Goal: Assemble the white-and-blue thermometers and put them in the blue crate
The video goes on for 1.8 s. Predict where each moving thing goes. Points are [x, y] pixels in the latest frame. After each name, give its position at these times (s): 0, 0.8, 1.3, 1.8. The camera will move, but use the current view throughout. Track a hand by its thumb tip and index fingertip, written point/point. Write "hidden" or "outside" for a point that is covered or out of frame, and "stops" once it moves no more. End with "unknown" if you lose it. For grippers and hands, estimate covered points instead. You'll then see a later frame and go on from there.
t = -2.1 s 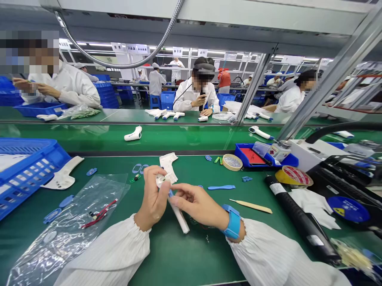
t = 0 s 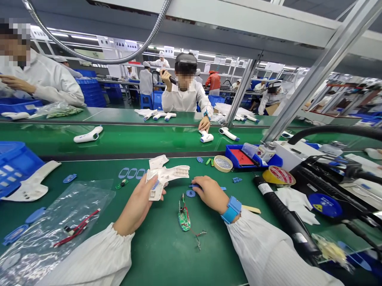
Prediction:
white thermometer half-shell: [168, 176] [157, 198] [152, 192] [144, 198]
left hand: [159, 175]/[161, 172] [157, 173]/[167, 175] [149, 177]/[157, 163] [148, 172]/[161, 169]
right hand: [195, 187]/[191, 185] [160, 197]/[159, 195] [147, 183]/[141, 177] [147, 182]/[142, 175]

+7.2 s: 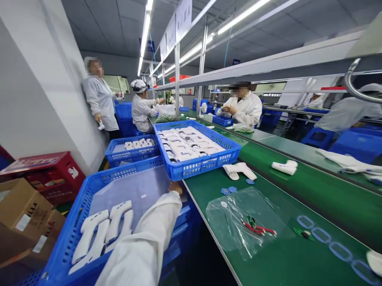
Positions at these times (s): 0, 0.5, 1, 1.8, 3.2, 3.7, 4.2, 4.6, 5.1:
white thermometer half-shell: hidden [174, 190] [299, 249] outside hidden hidden hidden hidden hidden

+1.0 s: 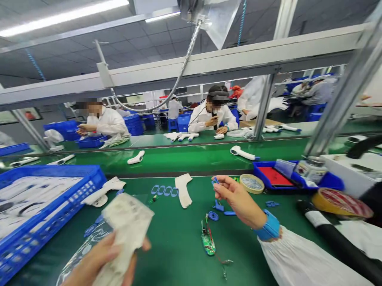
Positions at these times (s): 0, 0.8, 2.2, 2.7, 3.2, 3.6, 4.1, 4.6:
white thermometer half-shell: [124, 234] [194, 209] [199, 212] [201, 215] [206, 201] [205, 201] [206, 203] [202, 199]
blue button strip: [215, 182] [222, 191] [210, 201] [210, 201] [209, 197] [208, 198] [208, 201] [206, 196]
left hand: [138, 232]/[145, 238] [201, 211]/[202, 212] [206, 216]/[206, 219] [208, 220]/[208, 222] [203, 205]/[201, 198] [203, 203]/[201, 206] [203, 204]/[198, 210] [199, 201]/[196, 205]
right hand: [213, 183]/[212, 179] [218, 187]/[218, 182] [210, 198]/[210, 198] [209, 197]/[210, 192] [208, 189]/[208, 190] [205, 193]/[207, 193] [205, 196]/[211, 197] [204, 202]/[204, 192]

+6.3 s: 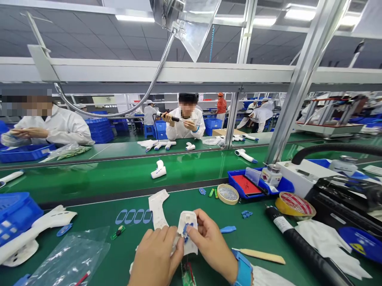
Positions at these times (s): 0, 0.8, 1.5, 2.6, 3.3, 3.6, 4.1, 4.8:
white thermometer half-shell: [186, 234] [166, 221] [165, 228] [160, 222] [162, 220] [165, 221] [170, 229] [173, 227]
green circuit board with wires and blue display: [188, 276] [188, 276] [188, 276] [188, 276] [188, 276] [188, 276] [180, 254] [178, 266]
blue button strip: [187, 231] [169, 216] [169, 224] [161, 217] [164, 214] [168, 218] [174, 219] [176, 217]
left hand: [177, 237]/[177, 235] [162, 222]/[157, 228] [162, 226]/[158, 238] [157, 223]/[148, 239] [163, 224]/[159, 229] [166, 228]/[158, 237] [179, 255]/[175, 235] [182, 251]/[176, 237]
right hand: [184, 226]/[188, 224] [204, 205]/[204, 201] [199, 250]/[189, 245] [199, 234]/[197, 225] [200, 236]/[194, 225] [198, 249]/[183, 247] [189, 250]/[186, 254] [182, 262]/[181, 265]

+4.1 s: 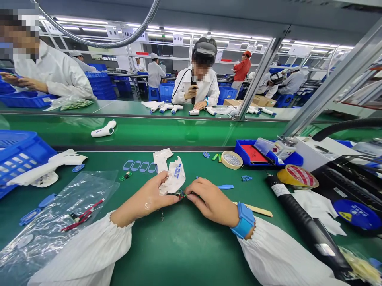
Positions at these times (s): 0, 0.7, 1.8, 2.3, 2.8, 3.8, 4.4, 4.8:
white thermometer half-shell: [174, 178] [176, 177] [170, 181] [170, 184] [175, 198] [175, 214] [176, 213] [177, 211]
green circuit board with wires and blue display: [181, 197] [179, 204] [177, 214] [180, 219] [184, 217] [183, 220] [185, 221] [187, 222]
blue button strip: [178, 171] [180, 169] [175, 169] [175, 173] [180, 189] hidden hidden hidden
left hand: [180, 197]/[178, 184] [183, 195]/[179, 185] [188, 192]/[179, 180] [180, 192]/[175, 188] [181, 214]/[177, 201] [168, 227]/[180, 207] [169, 226]/[182, 207] [171, 231]/[183, 208]
right hand: [189, 196]/[186, 198] [183, 202]/[182, 205] [183, 205]/[179, 195] [186, 207]/[180, 201] [187, 203]/[185, 197] [184, 213]/[184, 210] stops

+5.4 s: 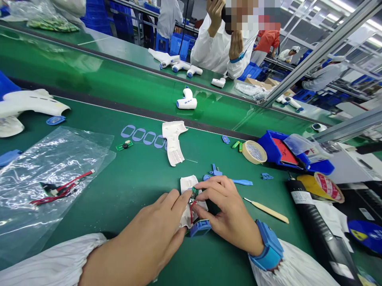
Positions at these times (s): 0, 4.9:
black electric screwdriver: [321, 230] [337, 131]
right hand: [196, 203]/[198, 202] outside/[356, 111]

